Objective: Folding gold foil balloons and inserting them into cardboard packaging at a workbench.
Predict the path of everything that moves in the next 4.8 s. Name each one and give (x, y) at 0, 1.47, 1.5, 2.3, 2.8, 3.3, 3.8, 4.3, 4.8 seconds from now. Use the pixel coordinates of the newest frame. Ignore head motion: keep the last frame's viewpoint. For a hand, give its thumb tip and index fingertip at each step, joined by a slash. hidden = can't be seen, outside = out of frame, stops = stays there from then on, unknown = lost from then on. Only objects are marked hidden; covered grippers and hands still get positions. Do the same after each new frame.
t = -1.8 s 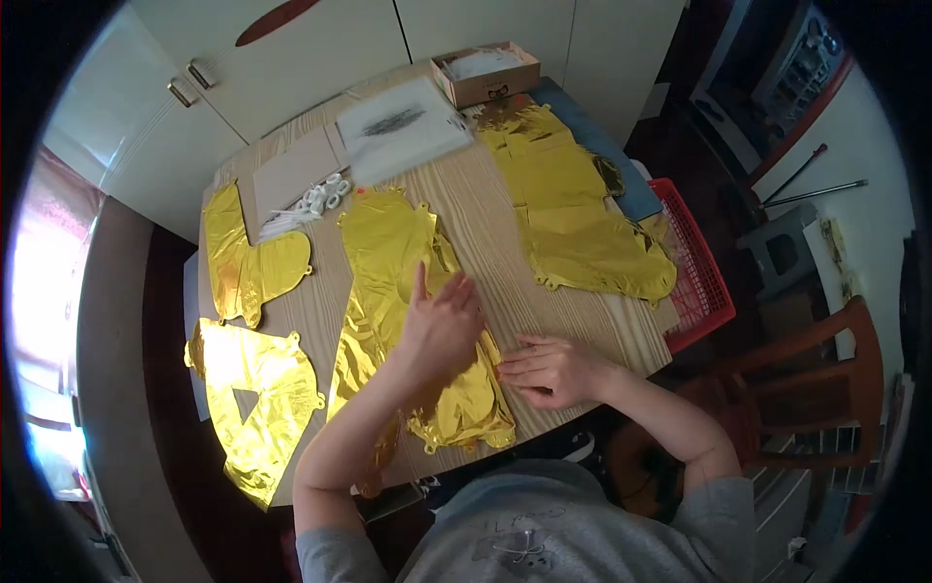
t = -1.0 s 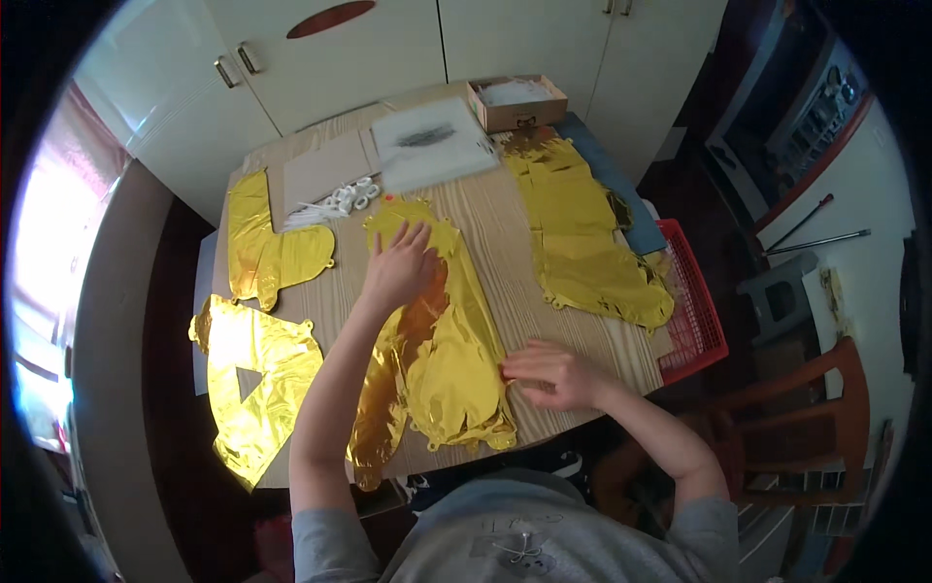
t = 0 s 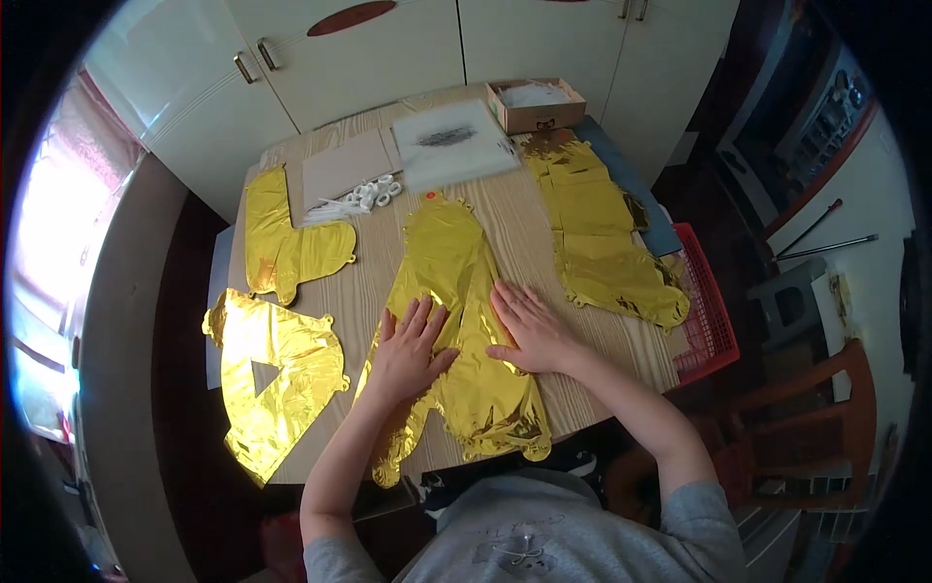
right hand: (488, 350)/(496, 288) (543, 450)/(536, 414) (543, 449)/(536, 413) (450, 222)/(456, 206) (455, 230)/(459, 213) (450, 226)/(454, 214) (447, 220)/(448, 205) (448, 227)/(446, 214) (457, 243)/(451, 220)

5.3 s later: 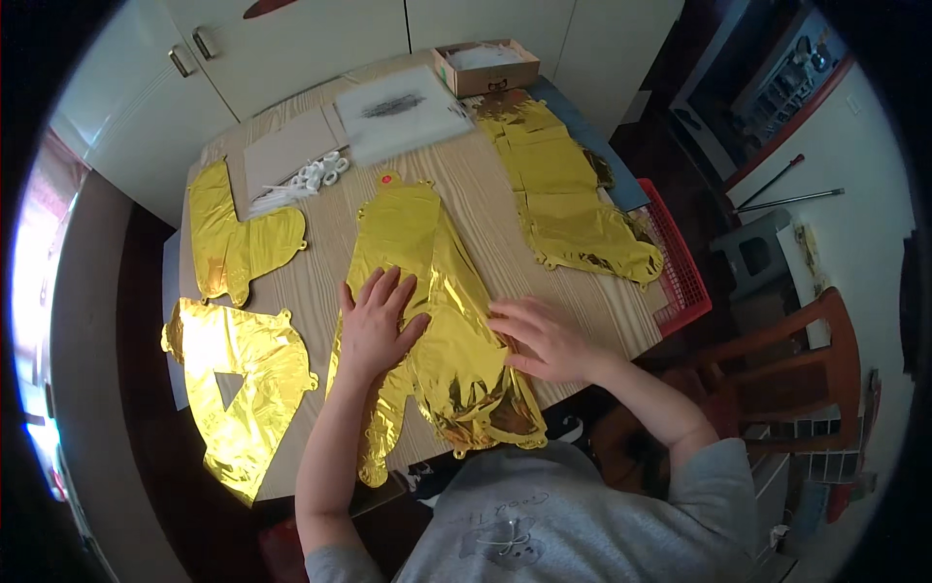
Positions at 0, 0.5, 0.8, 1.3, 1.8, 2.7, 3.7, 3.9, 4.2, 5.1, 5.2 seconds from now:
right hand: (508, 358)/(491, 322) (466, 301)/(456, 264) (465, 303)/(453, 265) (461, 331)/(446, 273) (461, 337)/(443, 276) (461, 330)/(445, 275) (464, 332)/(457, 328) (464, 330)/(459, 331) (469, 331)/(465, 333) stops

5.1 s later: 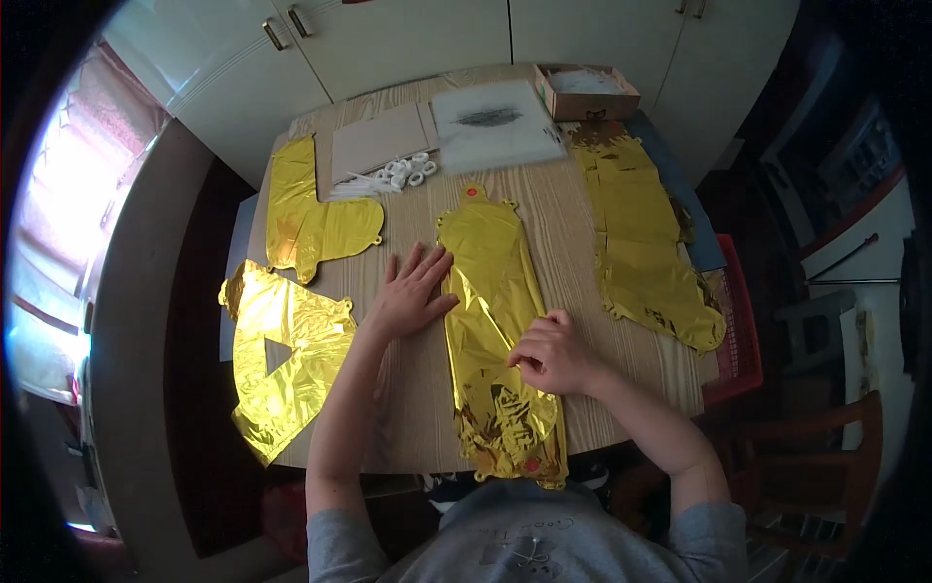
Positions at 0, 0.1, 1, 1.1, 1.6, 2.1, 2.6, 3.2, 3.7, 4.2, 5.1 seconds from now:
left hand: (455, 303)/(444, 254) (454, 310)/(443, 251) (453, 330)/(448, 249) (454, 330)/(449, 248) unknown
right hand: (524, 360)/(517, 363) (525, 361)/(518, 363) (471, 380)/(455, 359) (471, 385)/(455, 364) (466, 421)/(447, 397) (486, 379)/(471, 357) (494, 379)/(475, 355) (499, 381)/(481, 355) (498, 380)/(481, 357) (498, 380)/(483, 361) (480, 434)/(452, 422)

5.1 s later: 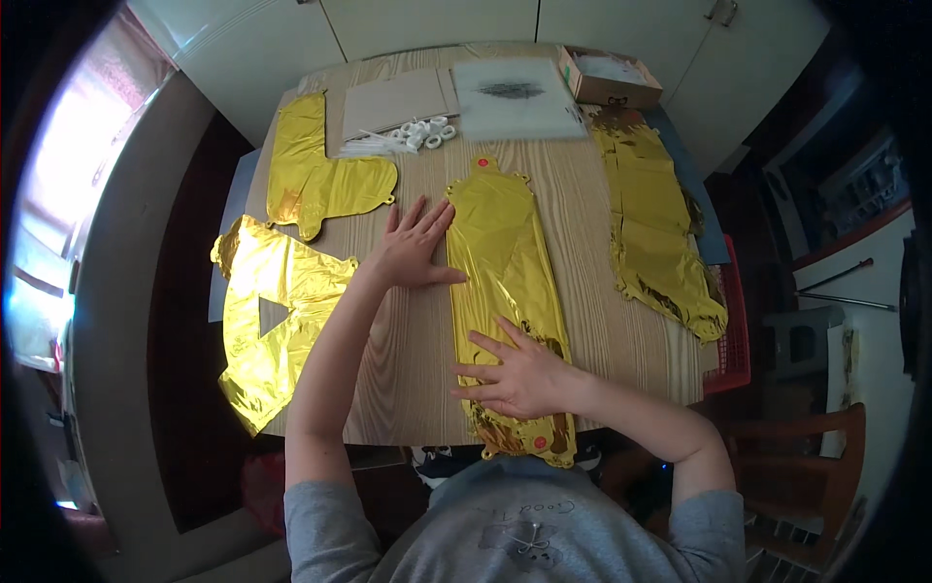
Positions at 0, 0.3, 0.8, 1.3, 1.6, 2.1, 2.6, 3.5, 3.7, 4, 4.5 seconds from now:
left hand: (460, 281)/(446, 206) (453, 246)/(443, 201) (474, 288)/(450, 223) (472, 271)/(440, 214) (478, 270)/(445, 214) unknown

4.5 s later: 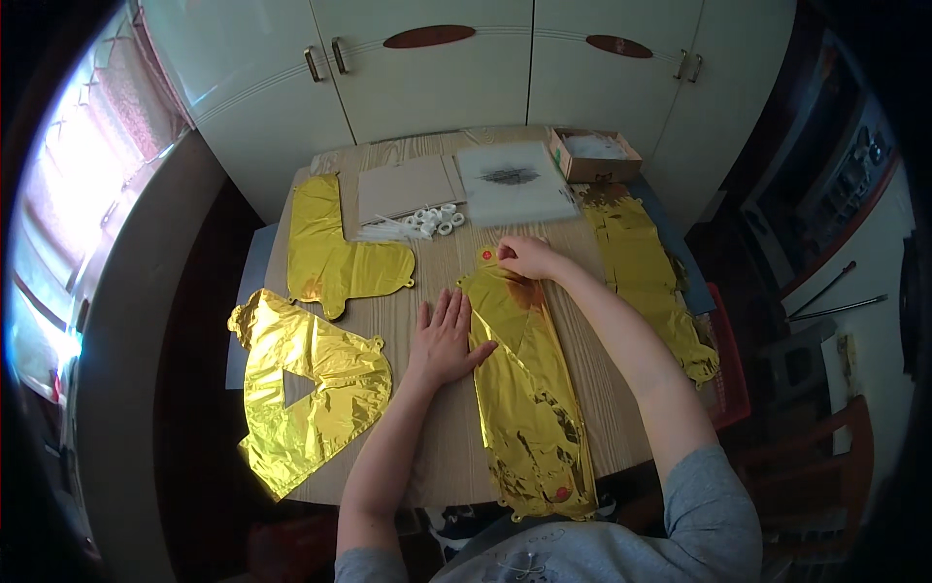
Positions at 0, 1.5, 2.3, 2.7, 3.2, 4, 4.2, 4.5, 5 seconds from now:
gold foil letter balloon: (524, 380) (530, 385) (528, 385) (525, 374) (521, 362) (519, 362) (519, 360) (519, 363) (524, 374)
printed cardboard insert card: (403, 187) (403, 187) (403, 187) (403, 187) (406, 185) (408, 184) (408, 181) (408, 187) (379, 169)
left hand: (493, 343)/(461, 294) (482, 342)/(469, 306) (479, 331)/(464, 299) (357, 218)/(346, 222) (378, 215)/(358, 222) (361, 221)/(367, 217) (364, 217)/(366, 219) (358, 219)/(357, 222) (320, 199)/(319, 201)
right hand: (503, 266)/(504, 256) (513, 320)/(504, 308) (515, 320)/(509, 308) unknown

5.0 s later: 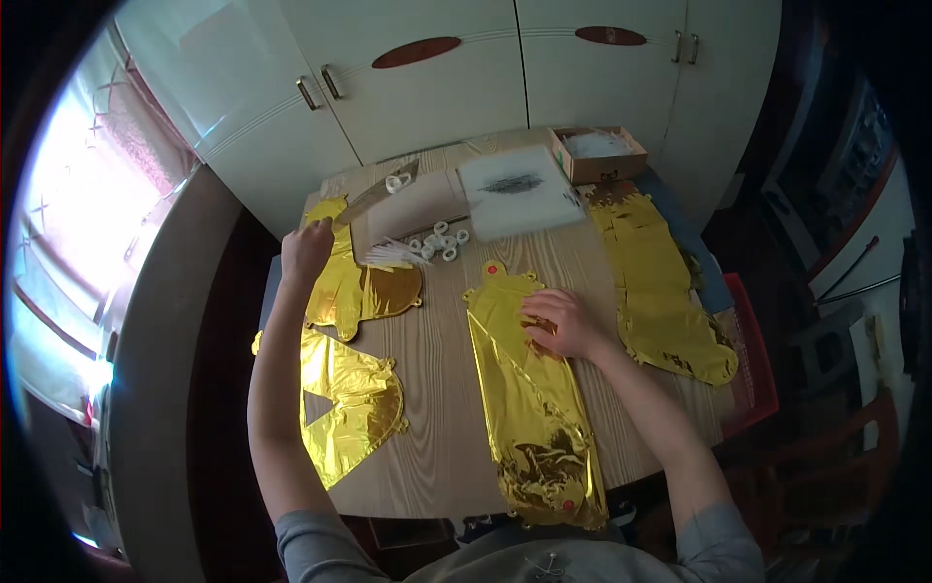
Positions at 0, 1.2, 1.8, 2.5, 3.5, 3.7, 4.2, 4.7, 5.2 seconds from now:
printed cardboard insert card: (374, 194) (402, 431) (397, 464) stops
small white ribbon roll: (393, 184) (442, 298) (447, 383) (417, 391) (461, 415) (462, 414) (464, 412) (481, 419) (488, 429)
left hand: (324, 227)/(324, 229) (332, 446)/(336, 438) (451, 401)/(451, 380) (417, 398)/(424, 392) (452, 412)/(449, 405) (462, 425)/(461, 417) (453, 412)/(449, 407) (465, 426)/(458, 420) (467, 432)/(464, 427)
right hand: (528, 330)/(526, 311) (445, 302)/(444, 298) (450, 384)/(451, 375) (469, 414)/(460, 418) (468, 433)/(476, 422) (469, 426)/(478, 414) (474, 447)/(474, 437) (473, 425)/(472, 414) (474, 403)/(478, 397)

